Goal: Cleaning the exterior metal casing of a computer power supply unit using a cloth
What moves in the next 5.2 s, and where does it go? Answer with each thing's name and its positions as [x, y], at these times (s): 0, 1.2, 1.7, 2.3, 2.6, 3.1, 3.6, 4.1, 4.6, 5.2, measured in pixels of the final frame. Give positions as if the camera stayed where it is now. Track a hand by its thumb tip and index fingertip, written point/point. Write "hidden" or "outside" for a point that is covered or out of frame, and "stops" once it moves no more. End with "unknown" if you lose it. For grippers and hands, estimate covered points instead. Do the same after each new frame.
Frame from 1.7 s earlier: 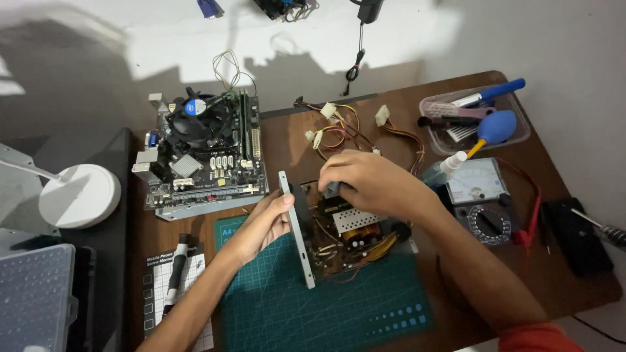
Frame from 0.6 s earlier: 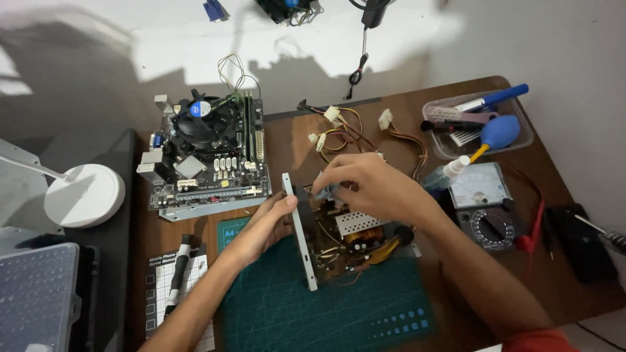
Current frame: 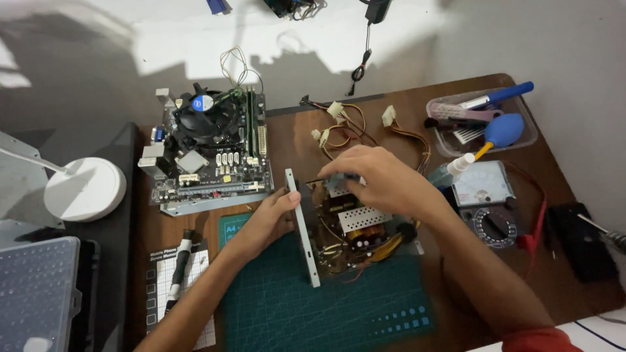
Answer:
light blue cleaning cloth: [335, 182] [335, 183] [336, 181] [334, 187] [309, 196] [309, 203] [310, 206] [316, 211] [318, 212] [316, 200]
left hand: [304, 189]/[306, 185] [303, 192]/[304, 193] [294, 197]/[302, 199] [297, 197]/[306, 193] [299, 195]/[309, 193] [298, 196]/[310, 196] [298, 195]/[310, 193] [300, 197]/[307, 194] [300, 193]/[314, 191] [301, 192]/[310, 190]
right hand: [349, 183]/[322, 177] [349, 187]/[328, 188] [346, 186]/[341, 191] [346, 191]/[340, 192] [321, 197]/[303, 199] [322, 211]/[306, 211] [319, 208]/[310, 209] [324, 221]/[318, 212] [321, 216]/[318, 214] [317, 186]/[305, 188]

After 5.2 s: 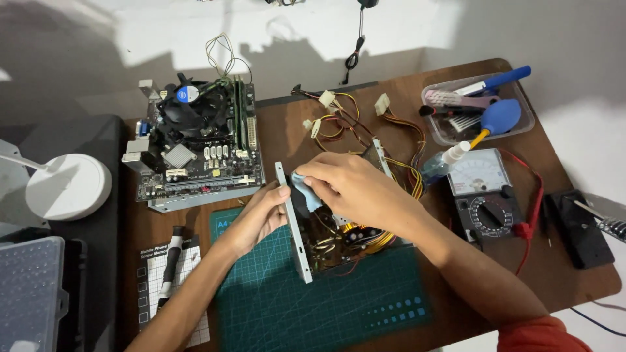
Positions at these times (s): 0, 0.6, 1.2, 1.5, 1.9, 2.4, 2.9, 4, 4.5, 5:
light blue cleaning cloth: [307, 193] [305, 194] [298, 177] [295, 173] [302, 186] [303, 184] [302, 189] [309, 211] [312, 209] [313, 206]
left hand: [293, 185]/[303, 182] [291, 187]/[302, 182] [290, 187]/[301, 183] [292, 186]/[303, 182] [290, 188]/[304, 183] [289, 189]/[302, 182] [290, 189]/[304, 185] [294, 186]/[306, 182] [301, 218]/[298, 182] [307, 207]/[295, 184]
right hand: [308, 178]/[296, 180] [311, 202]/[294, 185] [314, 180]/[292, 176] [321, 190]/[294, 177] [316, 184]/[290, 184] [307, 187]/[285, 179] [302, 197]/[287, 184] [316, 217]/[299, 212] [321, 208]/[296, 209] [321, 204]/[299, 206]

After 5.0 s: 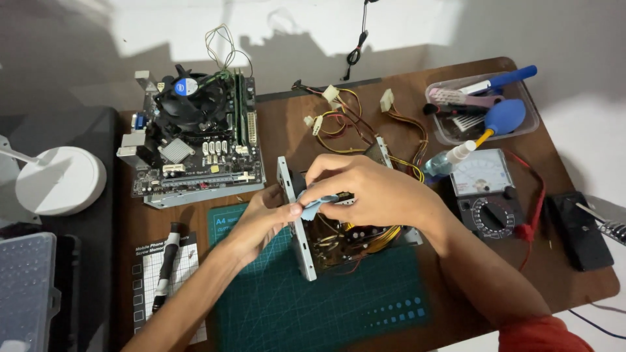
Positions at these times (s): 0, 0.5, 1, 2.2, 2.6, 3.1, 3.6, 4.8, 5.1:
light blue cleaning cloth: [315, 205] [310, 205] [300, 193] [333, 181] [340, 173] [346, 175] [349, 169] [346, 177] [345, 177]
left hand: [308, 206]/[295, 182] [316, 245]/[290, 181] [322, 239]/[285, 159] [317, 235]/[287, 152] [315, 237]/[286, 156] [315, 236]/[286, 154] [321, 234]/[288, 151] [316, 239]/[285, 155] [315, 237]/[286, 156]
right hand: [323, 204]/[300, 206] [324, 202]/[302, 204] [319, 201]/[284, 201] [344, 181]/[331, 181] [353, 175]/[340, 179] [358, 177]/[348, 176] [361, 174]/[366, 179] [357, 180]/[351, 180] [356, 180]/[348, 178]

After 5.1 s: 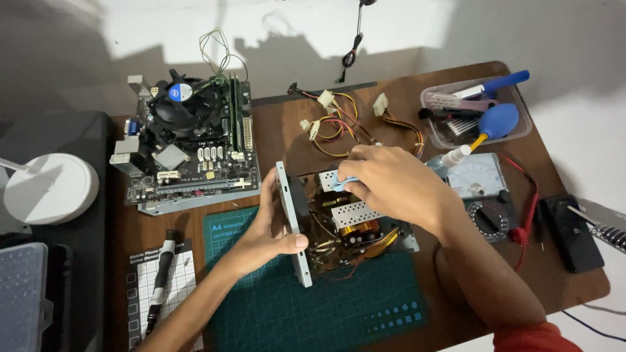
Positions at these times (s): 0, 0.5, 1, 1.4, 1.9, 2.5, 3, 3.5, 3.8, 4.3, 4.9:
right hand: [352, 186]/[345, 184] [351, 184]/[341, 184] [351, 185]/[335, 176] [347, 181]/[337, 174] [346, 186]/[336, 190] [351, 182]/[339, 176] [346, 186]/[340, 190] [352, 184]/[339, 175] [344, 184]/[332, 172] [346, 184]/[335, 183] [346, 177]/[328, 179]

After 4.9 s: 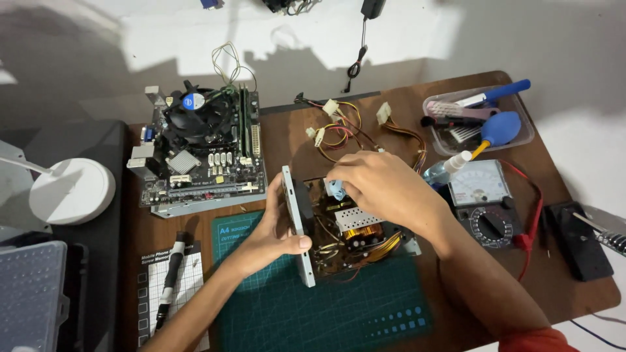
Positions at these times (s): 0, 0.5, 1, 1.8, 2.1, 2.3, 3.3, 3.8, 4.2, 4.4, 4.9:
light blue cleaning cloth: [336, 189] [338, 177] [352, 203] [329, 164] [330, 187] [330, 190] [339, 196] [333, 182] [337, 179] [334, 176] [332, 186]
right hand: [349, 181]/[332, 183] [337, 176]/[332, 159] [335, 173]/[346, 181] [342, 150]/[335, 158] [342, 183]/[344, 188] [341, 190]/[325, 174] [338, 222]/[329, 182] [343, 178]/[328, 178] [348, 183]/[330, 177] [341, 179]/[325, 169] [350, 185]/[322, 182]

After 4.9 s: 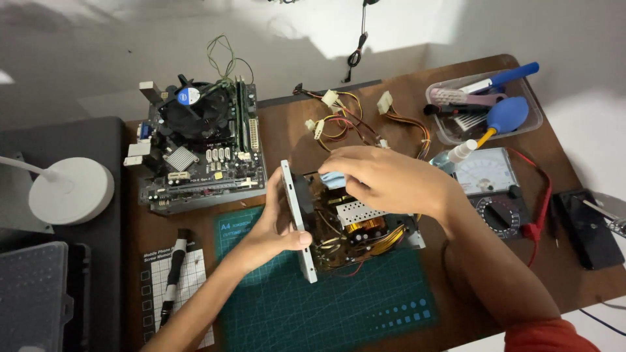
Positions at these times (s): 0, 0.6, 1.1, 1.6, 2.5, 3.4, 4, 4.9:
right hand: [351, 178]/[322, 176] [349, 177]/[324, 167] [349, 180]/[341, 175] [333, 199]/[332, 177] [347, 176]/[331, 169] [365, 173]/[354, 185] [350, 197]/[351, 189] [357, 173]/[340, 186]

